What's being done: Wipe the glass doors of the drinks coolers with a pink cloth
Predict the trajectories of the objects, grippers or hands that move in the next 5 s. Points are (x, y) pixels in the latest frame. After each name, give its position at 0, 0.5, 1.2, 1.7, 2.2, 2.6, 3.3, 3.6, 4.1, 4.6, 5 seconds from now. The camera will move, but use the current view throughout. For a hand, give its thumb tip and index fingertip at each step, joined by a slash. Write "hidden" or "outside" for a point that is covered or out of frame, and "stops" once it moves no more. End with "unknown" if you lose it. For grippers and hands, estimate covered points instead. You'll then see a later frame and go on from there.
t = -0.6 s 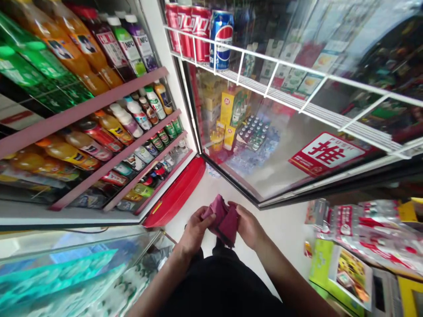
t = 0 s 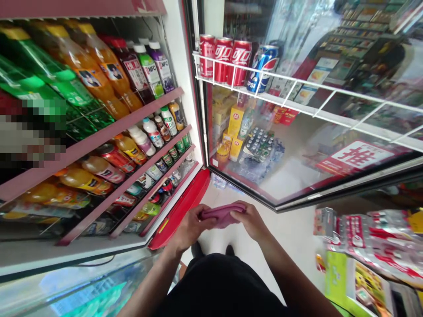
pink cloth: (221, 215) (214, 190) (217, 121) outside outside outside outside outside outside outside outside
left hand: (218, 219)/(213, 214) (215, 189)/(212, 186) (192, 105)/(193, 113) outside outside outside outside outside outside unknown
right hand: (230, 213)/(229, 211) (219, 186)/(222, 190) (244, 122)/(245, 129) outside outside outside outside outside outside unknown

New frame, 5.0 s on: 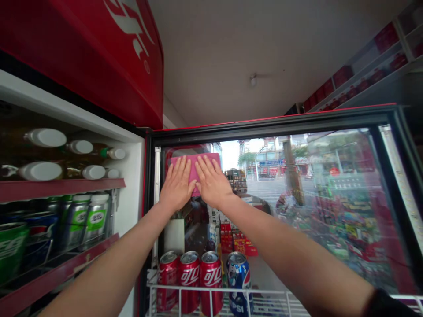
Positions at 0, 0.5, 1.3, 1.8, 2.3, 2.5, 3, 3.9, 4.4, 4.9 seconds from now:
pink cloth: (194, 172) (193, 169) (267, 162) (317, 160) (337, 160) (339, 164) (347, 189) (257, 191) (278, 194) (233, 197)
left hand: (193, 180)/(190, 161) (197, 178)/(190, 158) (266, 174)/(265, 151) (321, 170)/(313, 148) (341, 169)/(338, 147) (345, 176)/(340, 153) (350, 204)/(346, 177) (258, 204)/(260, 180) (277, 210)/(273, 183) (230, 212)/(229, 187)
right hand: (196, 183)/(195, 163) (197, 181)/(195, 161) (272, 176)/(267, 153) (323, 173)/(317, 150) (340, 172)/(336, 149) (345, 178)/(341, 154) (349, 206)/(345, 179) (260, 207)/(257, 181) (278, 211)/(280, 185) (233, 214)/(231, 189)

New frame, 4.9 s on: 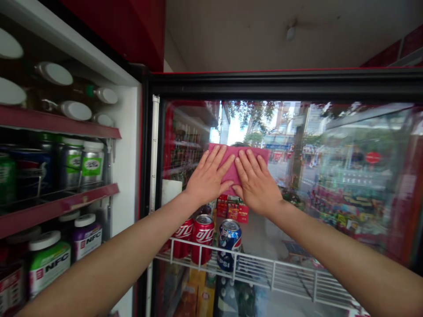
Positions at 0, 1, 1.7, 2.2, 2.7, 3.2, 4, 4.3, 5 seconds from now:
pink cloth: (237, 166) (184, 178) (231, 183) (266, 187) (295, 192) (330, 198) (378, 203) (386, 159) (383, 180)
left hand: (230, 182)/(234, 155) (182, 195)/(184, 169) (223, 200)/(232, 172) (256, 205)/(272, 176) (284, 211)/(305, 180) (318, 217)/(339, 187) (375, 219)/(391, 188) (393, 175)/(396, 142) (371, 201)/(385, 169)
right hand: (233, 184)/(236, 157) (188, 197)/(183, 171) (232, 202)/(230, 176) (265, 208)/(269, 178) (292, 213)/(301, 183) (327, 219)/(341, 190) (364, 220)/(384, 190) (385, 178)/(392, 146) (372, 186)/(422, 161)

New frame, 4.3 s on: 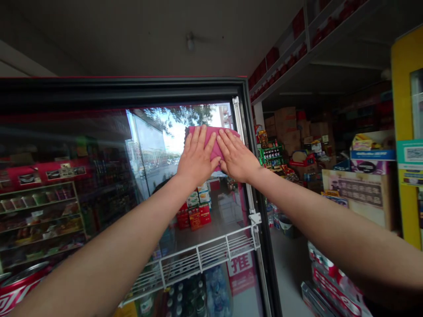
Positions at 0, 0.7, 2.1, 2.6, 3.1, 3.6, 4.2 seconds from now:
pink cloth: (214, 147) (214, 163) (148, 136) (154, 142) (158, 136) (99, 136) (35, 147)
left hand: (218, 158)/(214, 133) (215, 181)/(213, 155) (147, 152)/(142, 125) (159, 157)/(150, 132) (155, 153)/(152, 127) (94, 153)/(88, 125) unknown
right hand: (219, 161)/(216, 137) (215, 169)/(220, 145) (145, 141)/(147, 116) (159, 149)/(156, 130) (162, 145)/(161, 122) (100, 145)/(99, 118) (34, 157)/(31, 126)

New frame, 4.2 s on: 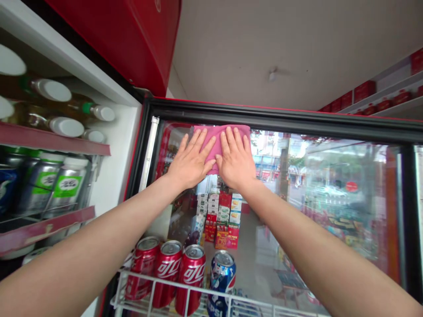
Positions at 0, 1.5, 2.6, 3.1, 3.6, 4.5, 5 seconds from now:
pink cloth: (219, 148) (257, 184) (237, 166) (192, 169) (175, 189) (212, 196) (244, 203)
right hand: (217, 155)/(222, 133) (258, 194)/(258, 171) (233, 176)/(239, 149) (190, 181)/(194, 156) (171, 204)/(174, 178) (212, 213)/(212, 187) (243, 221)/(243, 193)

